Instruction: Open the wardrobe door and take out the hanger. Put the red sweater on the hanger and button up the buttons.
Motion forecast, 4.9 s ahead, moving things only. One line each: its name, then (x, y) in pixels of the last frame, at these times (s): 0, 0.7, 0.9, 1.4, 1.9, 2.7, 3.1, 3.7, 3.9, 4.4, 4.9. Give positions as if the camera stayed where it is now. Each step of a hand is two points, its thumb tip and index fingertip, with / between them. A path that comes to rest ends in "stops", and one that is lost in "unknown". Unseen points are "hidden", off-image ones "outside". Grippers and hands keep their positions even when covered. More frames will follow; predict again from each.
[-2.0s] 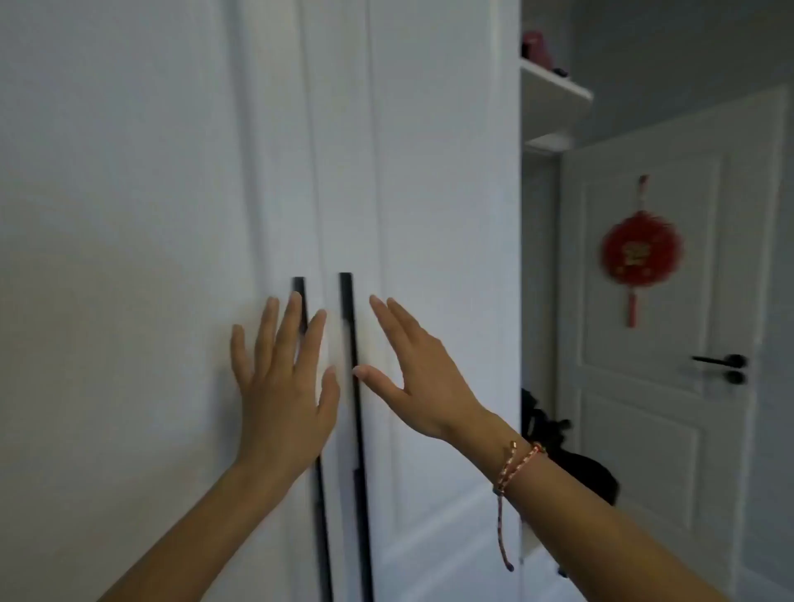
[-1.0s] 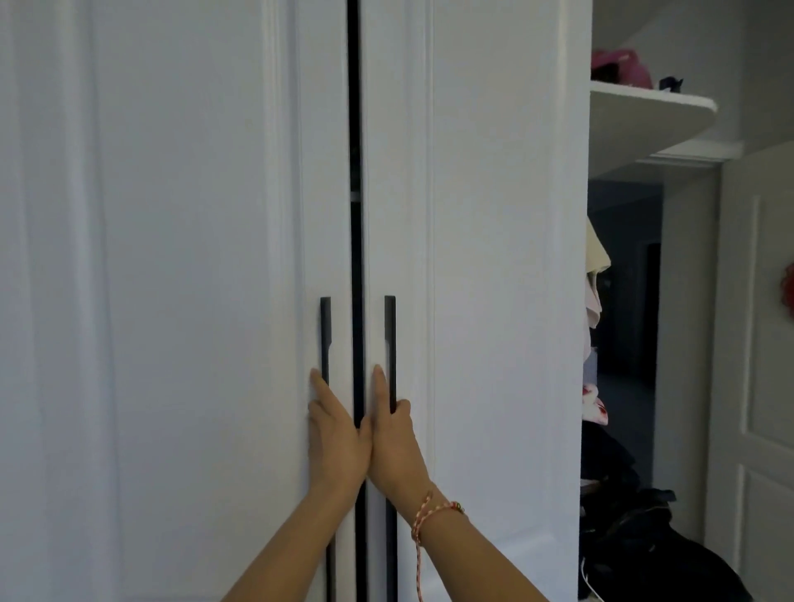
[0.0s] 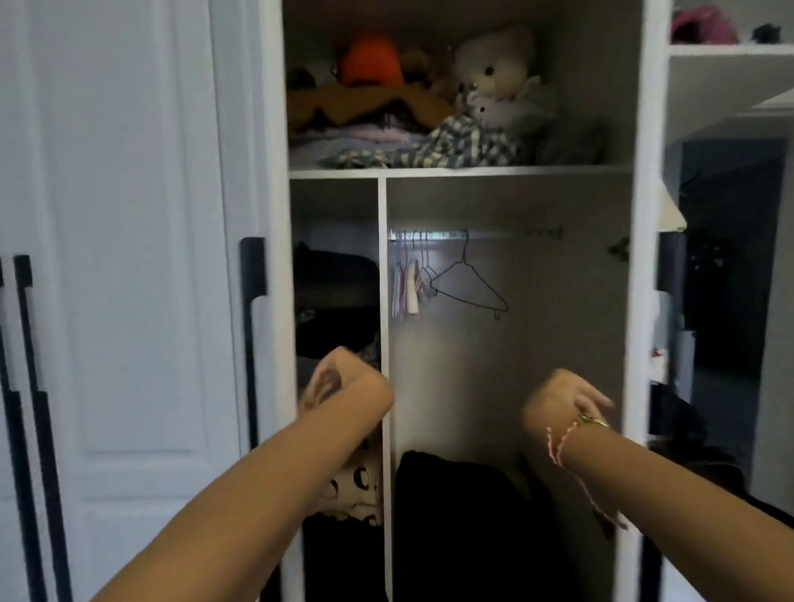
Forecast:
white wardrobe door, left-hinged: (257, 298) (269, 424) (269, 424) (269, 424) hidden hidden hidden hidden hidden hidden hidden
white wardrobe door, right-hinged: (643, 298) outside outside (593, 209) (593, 209) (593, 209) (593, 209) (593, 209) (593, 209) hidden hidden
purple wire hanger: (468, 283) (468, 283) (468, 283) (468, 283) (457, 270) (485, 258) (560, 368) outside hidden hidden hidden
left hand: (328, 409)/(308, 407) (545, 403)/(544, 361) (553, 396)/(554, 359) (462, 343)/(454, 318) (485, 295)/(470, 282) (492, 274)/(486, 283) (578, 385)/(570, 360) outside unknown
right hand: (543, 394)/(575, 407) (685, 425)/(694, 372) (741, 470)/(730, 396) (484, 329)/(499, 318) (479, 290)/(499, 269) (528, 269)/(526, 279) (642, 397)/(643, 412) unknown

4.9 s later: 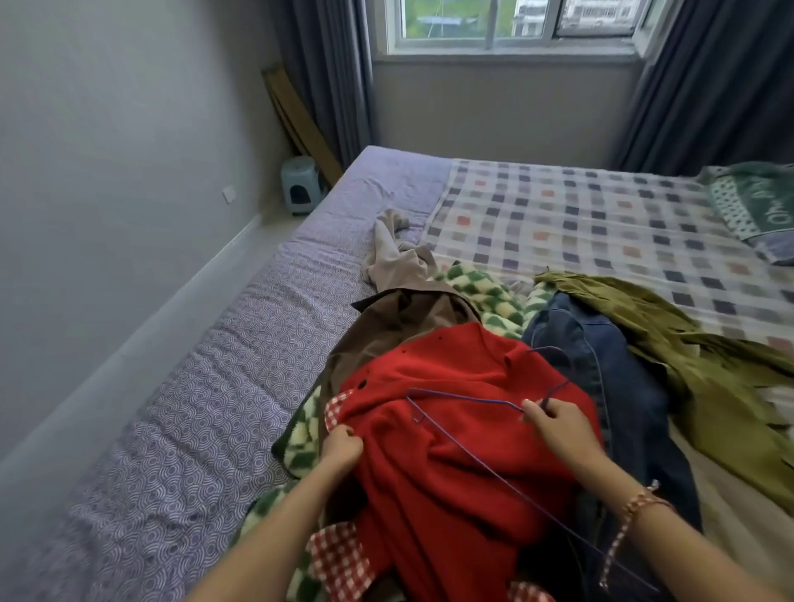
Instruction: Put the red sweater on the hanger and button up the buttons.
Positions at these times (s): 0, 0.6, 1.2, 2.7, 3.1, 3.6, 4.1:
purple wire hanger: (521, 441) (488, 410) (651, 391) outside outside outside (676, 599)
red button-up sweater: (453, 453) (456, 452) (502, 491) (527, 578) (548, 539) (512, 565) outside
left hand: (355, 441)/(353, 434) (356, 440)/(357, 447) (496, 418)/(519, 374) (557, 526)/(537, 474) (499, 372)/(505, 372) (481, 348)/(477, 345) (661, 417)/(634, 436)
right hand: (521, 404)/(520, 423) (474, 387)/(484, 397) (590, 450)/(577, 424) (643, 494)/(750, 529) (720, 459)/(754, 483) outside (598, 471)/(574, 444)

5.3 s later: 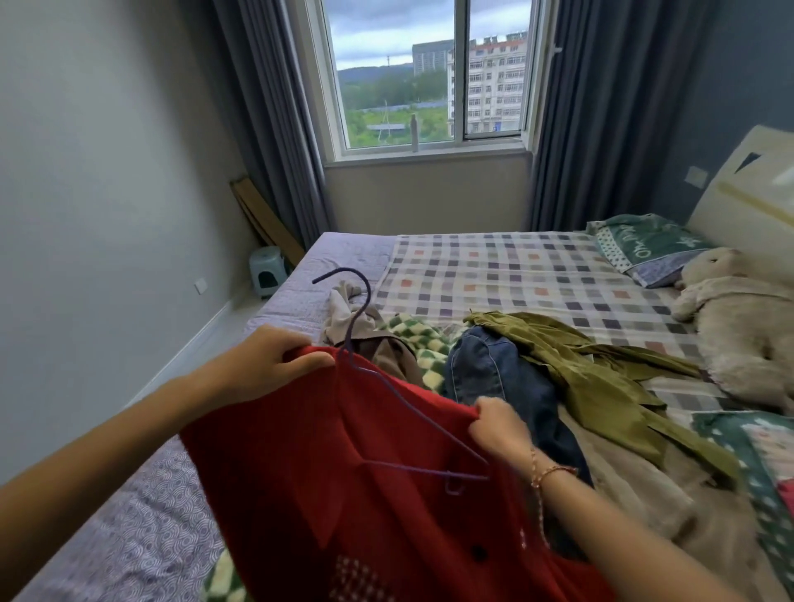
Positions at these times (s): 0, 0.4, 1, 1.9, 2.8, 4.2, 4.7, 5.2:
purple wire hanger: (366, 403) (378, 337) (360, 286) (425, 314) (444, 397) stops
red button-up sweater: (372, 496) (403, 453) (390, 435) (449, 406) (453, 450) (452, 443) (447, 436) (448, 436)
left hand: (335, 355)/(295, 368) (366, 327)/(348, 354) (340, 293)/(327, 316) (355, 329)/(338, 348) (461, 482)/(439, 470) (429, 403)/(427, 397) (426, 395)/(435, 398) (436, 404)/(438, 402)
right hand: (479, 423)/(473, 418) (512, 315)/(508, 314) (461, 331)/(476, 351) (504, 283)/(525, 296) (454, 426)/(455, 421) (456, 407)/(456, 404) (436, 401)/(438, 397) (438, 402)/(438, 399)

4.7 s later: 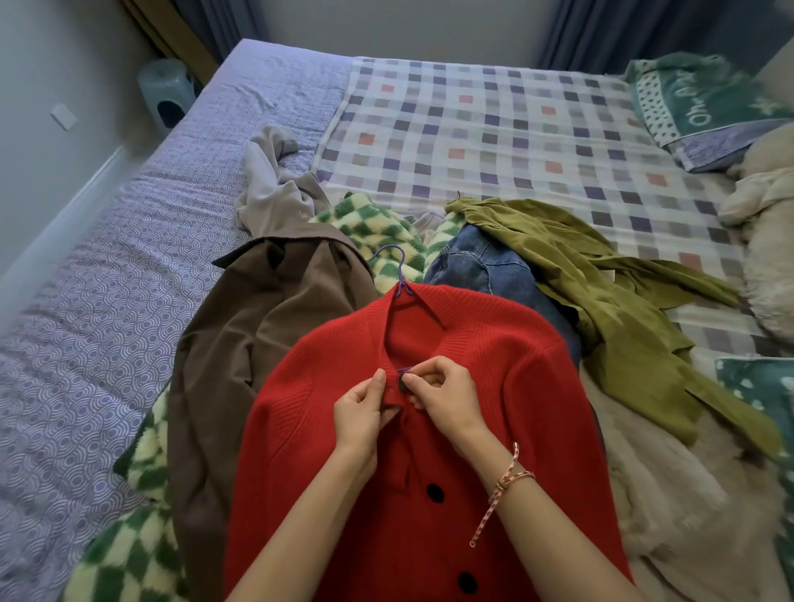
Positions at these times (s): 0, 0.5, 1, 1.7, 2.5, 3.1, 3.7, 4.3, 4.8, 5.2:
red button-up sweater: (416, 447) (418, 447) (420, 445) (421, 458) (423, 495) (426, 546) (432, 546) (432, 542) (432, 536) (432, 527)
left hand: (385, 370)/(400, 377) (401, 387)/(404, 385) (408, 395)/(410, 401) (425, 482)/(403, 456) (380, 457)/(374, 495) (364, 516)/(371, 542) (398, 527)/(399, 522) (400, 528)/(413, 527) (418, 521)/(423, 533) (420, 527)/(418, 533)
right hand: (402, 377)/(406, 376) (405, 379)/(406, 382) (420, 377)/(419, 390) (434, 451)/(430, 452) (440, 497)/(440, 491) (430, 530)/(420, 517) (419, 523)/(418, 528) (418, 515)/(420, 524) (427, 515)/(422, 526) (422, 498)/(430, 514)

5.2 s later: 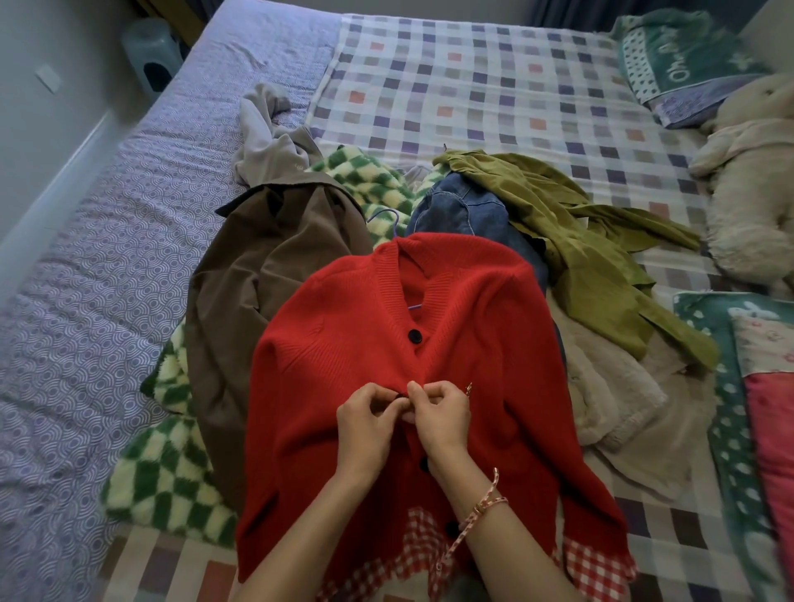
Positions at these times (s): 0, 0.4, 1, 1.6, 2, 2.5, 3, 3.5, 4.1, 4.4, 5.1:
red button-up sweater: (414, 400) (413, 399) (413, 401) (414, 403) (416, 398) (411, 397) (411, 397) (410, 423) (426, 442) (425, 440) (422, 432)
left hand: (405, 400)/(403, 401) (394, 389)/(398, 393) (388, 390)/(394, 393) (394, 400)/(403, 403) (396, 393)/(404, 398) (406, 437)/(379, 416) (381, 418)/(352, 414) (397, 509)/(397, 520) (411, 501)/(421, 489) (407, 489)/(423, 487) (414, 490)/(419, 494)
right hand: (407, 382)/(413, 391) (410, 387)/(417, 392) (410, 403)/(416, 408) (414, 397)/(406, 405) (436, 381)/(434, 386) (427, 463)/(428, 434) (430, 464)/(433, 468) (434, 486)/(432, 486) (432, 491)/(429, 491) (430, 485)/(431, 489) (423, 481)/(422, 483)

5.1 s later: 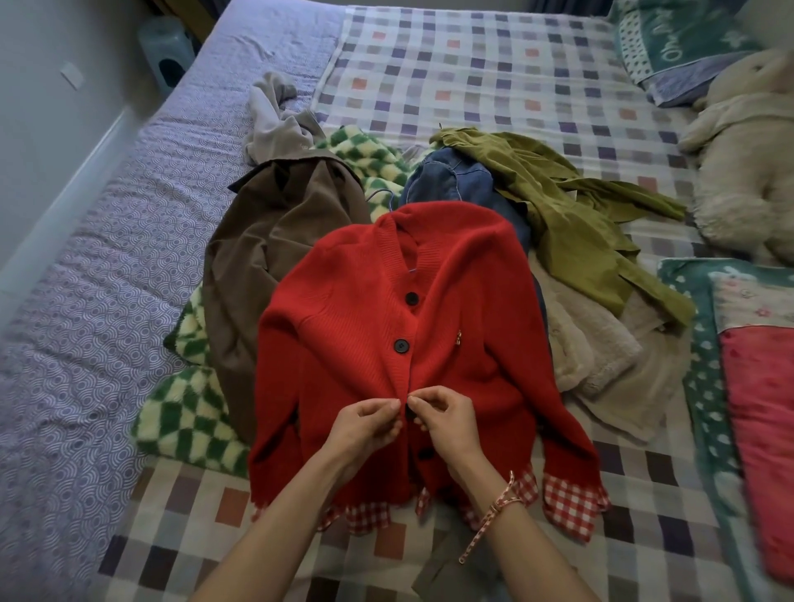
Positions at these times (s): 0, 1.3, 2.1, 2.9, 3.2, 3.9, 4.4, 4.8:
red button-up sweater: (407, 357) (408, 354) (408, 353) (418, 375) (420, 372) (416, 368) stops
left hand: (400, 405)/(404, 407) (391, 382)/(391, 392) (394, 428)/(396, 433) (418, 474)/(426, 482) (410, 470)/(423, 473) (413, 466)/(416, 470) (417, 460)/(416, 466) (402, 461)/(405, 469)
right hand: (408, 398)/(406, 398) (429, 403)/(429, 408) (433, 438)/(433, 435) (433, 475)/(429, 472) (435, 466)/(431, 465) (416, 452)/(421, 454) (428, 453)/(426, 455) (420, 466)/(409, 474)

